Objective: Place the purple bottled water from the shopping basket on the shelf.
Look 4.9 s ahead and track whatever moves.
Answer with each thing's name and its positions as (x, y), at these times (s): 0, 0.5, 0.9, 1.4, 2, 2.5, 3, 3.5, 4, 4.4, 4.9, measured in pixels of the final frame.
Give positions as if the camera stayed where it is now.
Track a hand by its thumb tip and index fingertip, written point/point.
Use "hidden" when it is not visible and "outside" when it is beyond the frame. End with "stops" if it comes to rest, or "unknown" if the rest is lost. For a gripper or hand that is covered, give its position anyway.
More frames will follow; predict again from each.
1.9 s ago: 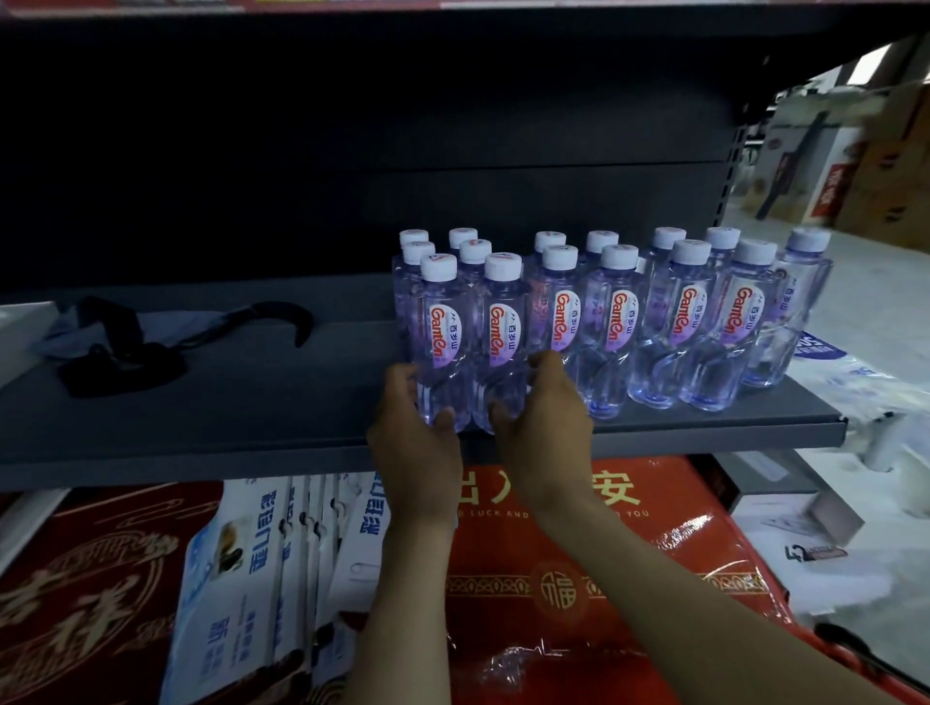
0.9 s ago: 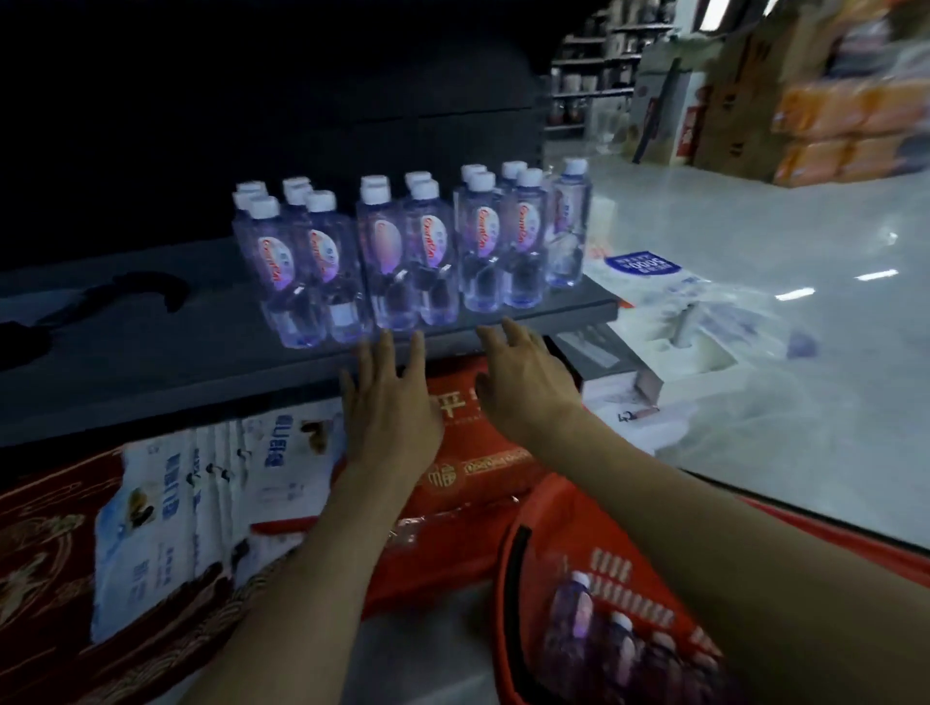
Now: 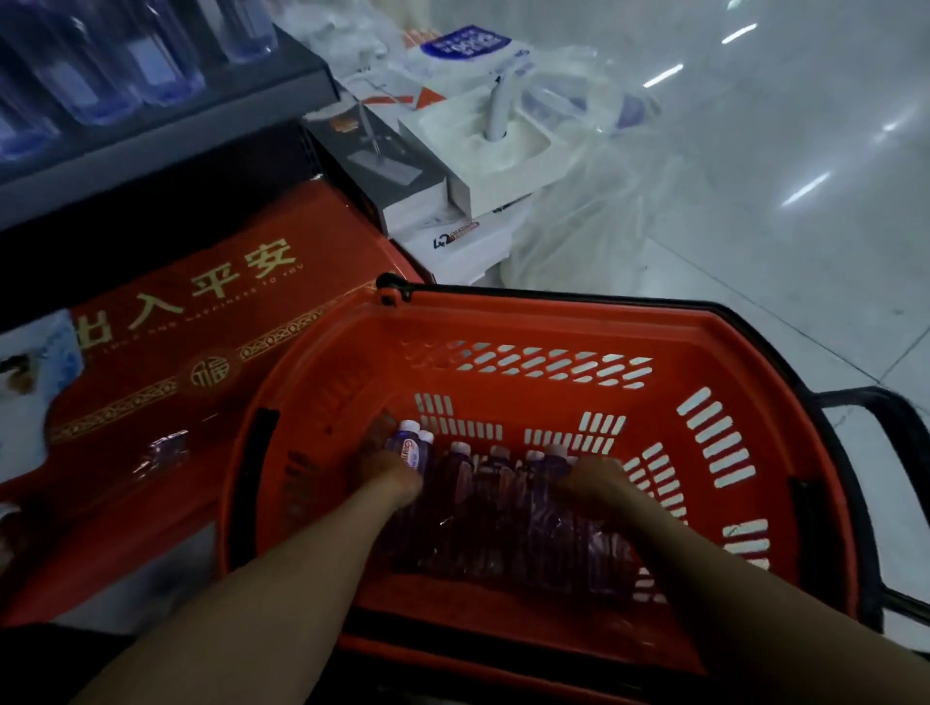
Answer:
purple Ganten water bottle: (404, 477) (412, 483) (463, 476) (331, 335) outside outside outside outside outside outside outside
purple Ganten water bottle: (552, 509) (545, 504) (512, 478) (400, 326) outside outside outside outside outside stops
left hand: (415, 465)/(403, 450) (435, 495)/(411, 477) (482, 490)/(473, 466) (344, 361)/(339, 305) outside outside outside outside outside (50, 159)/outside (412, 449)/(412, 416)
right hand: (539, 458)/(547, 456) (523, 508)/(536, 499) (522, 488)/(508, 479) (383, 346)/(389, 332) outside outside outside outside outside (146, 164)/(130, 98) (542, 411)/(549, 382)

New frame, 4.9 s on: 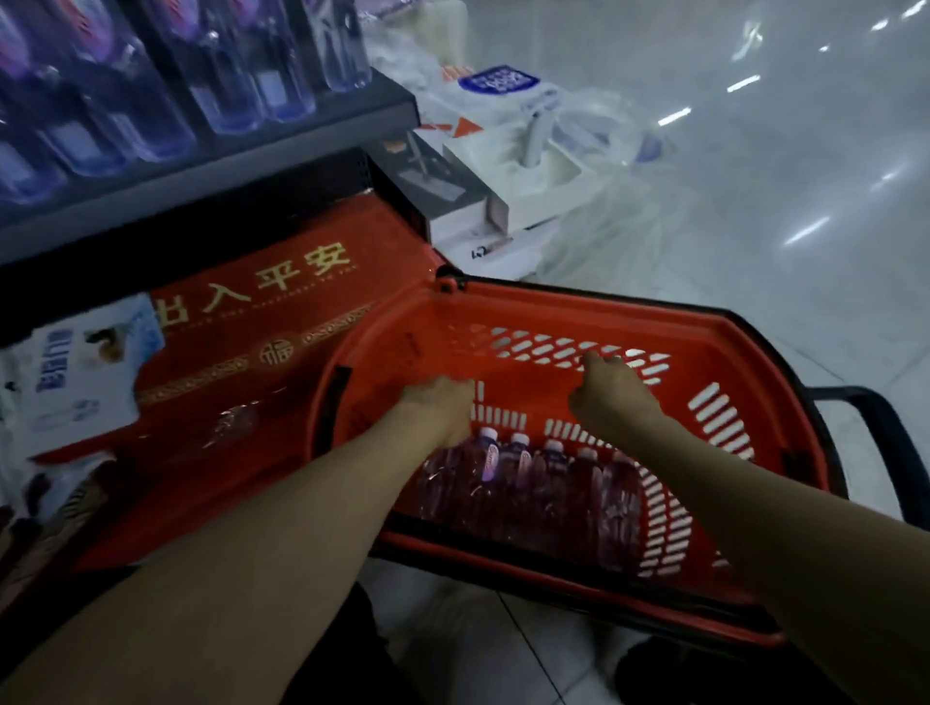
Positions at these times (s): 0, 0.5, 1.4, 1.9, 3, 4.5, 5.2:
purple Ganten water bottle: hidden (521, 489) (516, 486) (512, 485) (43, 195) outside outside
purple Ganten water bottle: hidden (556, 491) (551, 477) (547, 479) (88, 186) outside outside
left hand: (464, 423)/(461, 397) (560, 472)/(549, 457) (525, 475)/(503, 453) (531, 478)/(497, 441) (78, 253)/(30, 130) outside outside
right hand: (581, 395)/(585, 372) (591, 481)/(607, 471) (532, 475)/(558, 444) (533, 474)/(558, 442) (149, 191)/(118, 57) outside outside

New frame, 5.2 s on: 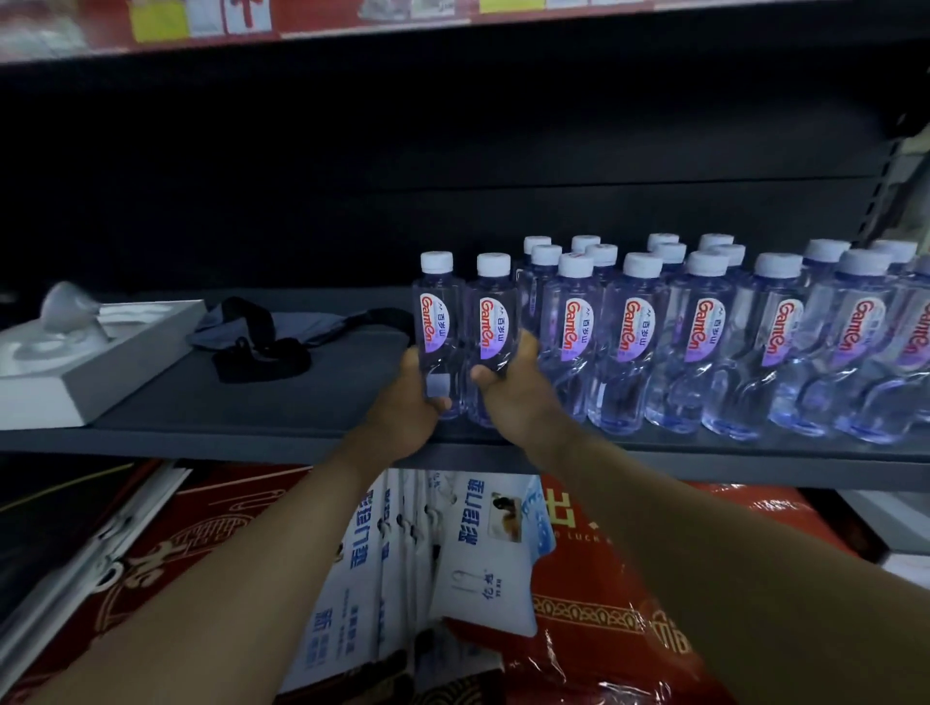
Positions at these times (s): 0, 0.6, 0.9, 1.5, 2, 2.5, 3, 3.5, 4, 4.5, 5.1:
purple Ganten water bottle: (439, 334) (432, 312) stops
purple Ganten water bottle: (493, 337) (486, 288) stops
purple Ganten water bottle: outside outside outside outside outside outside outside outside outside (648, 415) (448, 366)
purple Ganten water bottle: outside outside outside outside outside outside outside outside outside (757, 456) (510, 370)
left hand: (445, 404)/(435, 352) (588, 543)/(572, 448) outside outside outside outside outside outside outside (706, 488)/(712, 404) (459, 401)/(454, 352)
right hand: (480, 370)/(514, 332) (670, 582)/(662, 483) outside unknown

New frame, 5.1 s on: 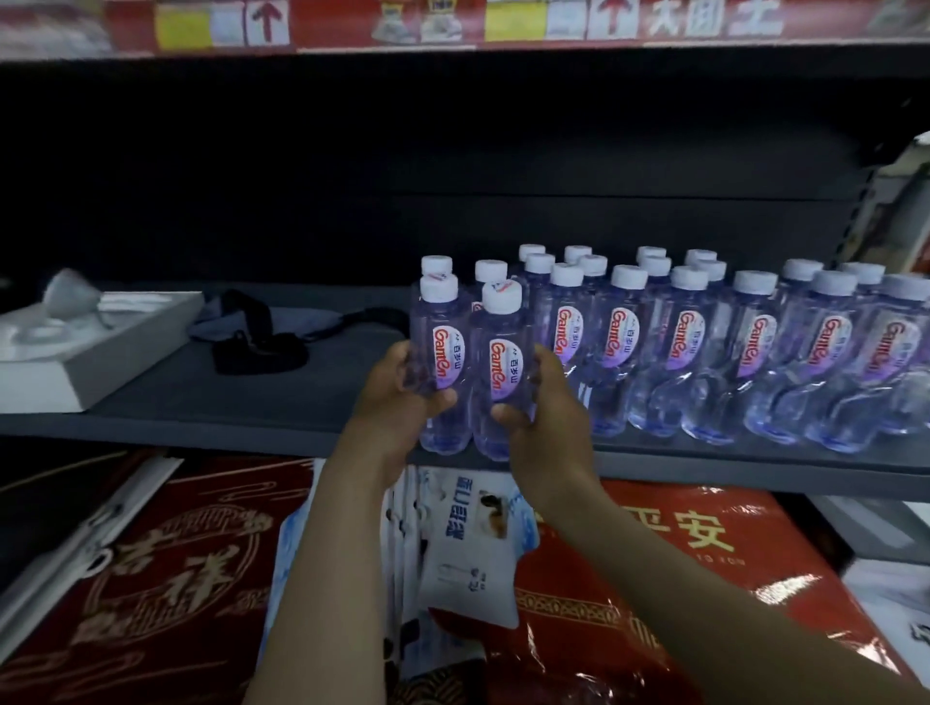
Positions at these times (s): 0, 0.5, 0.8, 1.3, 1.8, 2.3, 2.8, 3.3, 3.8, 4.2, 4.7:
purple Ganten water bottle: (442, 365) (445, 352) (445, 351) (439, 340) (432, 326) stops
purple Ganten water bottle: (501, 371) (504, 355) (505, 354) (494, 344) stops
left hand: (452, 398)/(449, 352) (458, 379)/(441, 342) (457, 413)/(437, 361) (447, 389)/(423, 339) (471, 403)/(441, 345) (759, 617)/(735, 516) outside outside outside outside outside
right hand: (510, 392)/(487, 368) (496, 381)/(524, 345) (504, 411)/(512, 358) (500, 406)/(527, 340) (529, 416)/(520, 359) (863, 678)/(819, 601) outside outside outside outside outside

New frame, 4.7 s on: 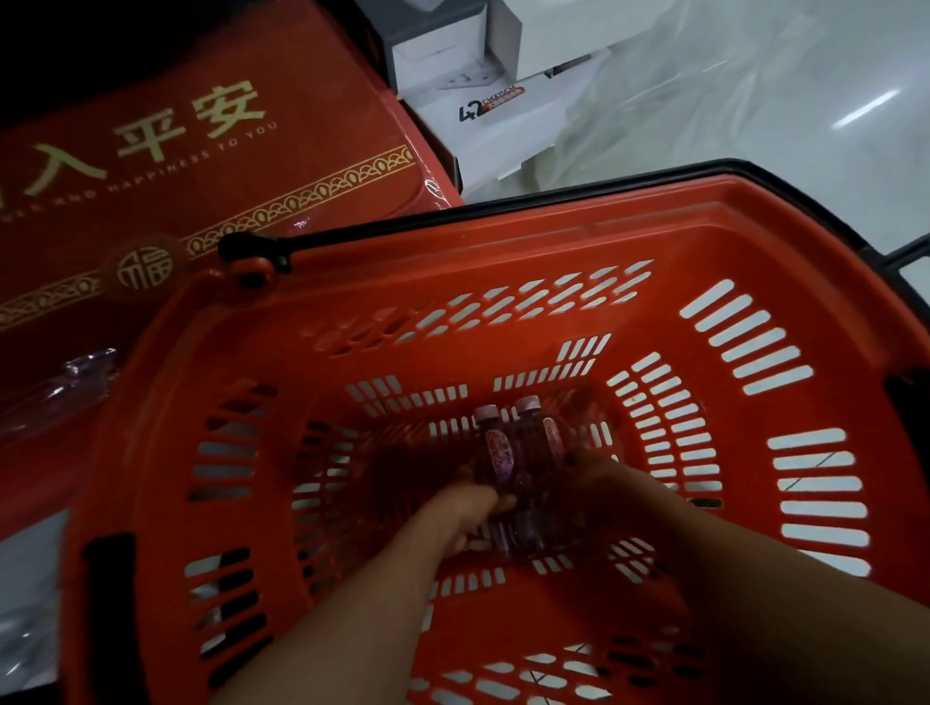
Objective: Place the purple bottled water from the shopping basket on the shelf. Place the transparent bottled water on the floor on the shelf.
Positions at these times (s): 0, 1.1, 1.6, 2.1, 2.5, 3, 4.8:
purple Ganten water bottle: (501, 480) (146, 382) hidden hidden hidden hidden hidden
purple Ganten water bottle: (545, 472) (235, 413) hidden hidden hidden hidden hidden
left hand: (511, 502)/(501, 477) (136, 470)/(119, 316) unknown
right hand: (552, 487)/(551, 461) (269, 527)/(258, 334) unknown

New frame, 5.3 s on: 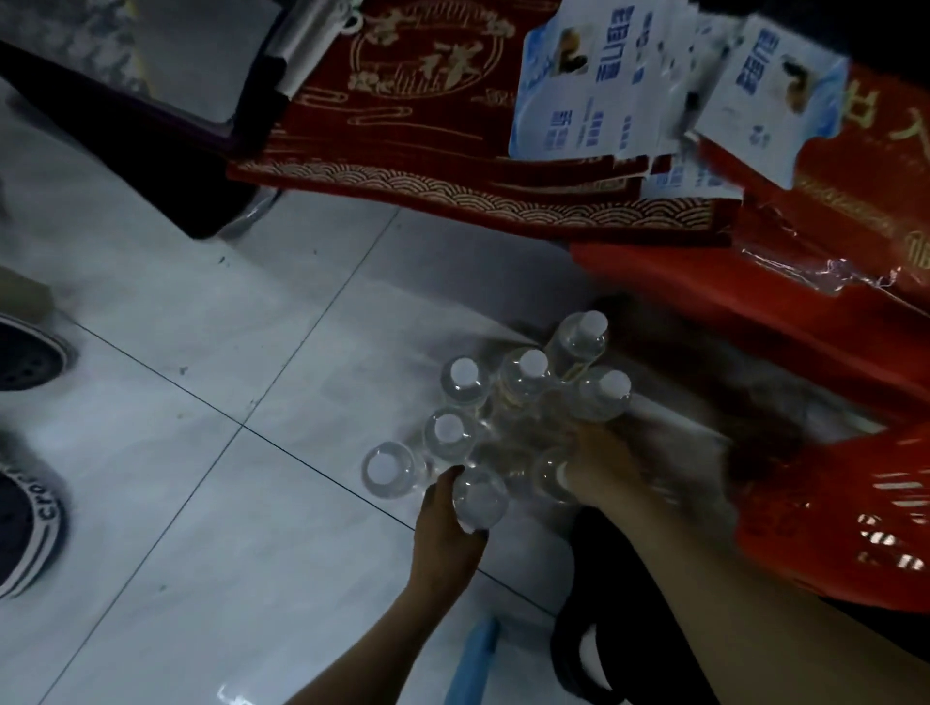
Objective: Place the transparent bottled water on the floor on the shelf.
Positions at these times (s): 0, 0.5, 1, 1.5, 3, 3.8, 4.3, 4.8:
clear honeysuckle water bottle: (481, 494) (501, 491) (527, 484) hidden hidden hidden hidden hidden
clear honeysuckle water bottle: (554, 474) (553, 480) (613, 456) hidden hidden hidden hidden hidden
left hand: (483, 528)/(473, 474) (521, 533)/(499, 465) (548, 509)/(515, 437) unknown
right hand: (559, 455)/(556, 429) (564, 514)/(539, 456) (611, 495)/(587, 417) unknown

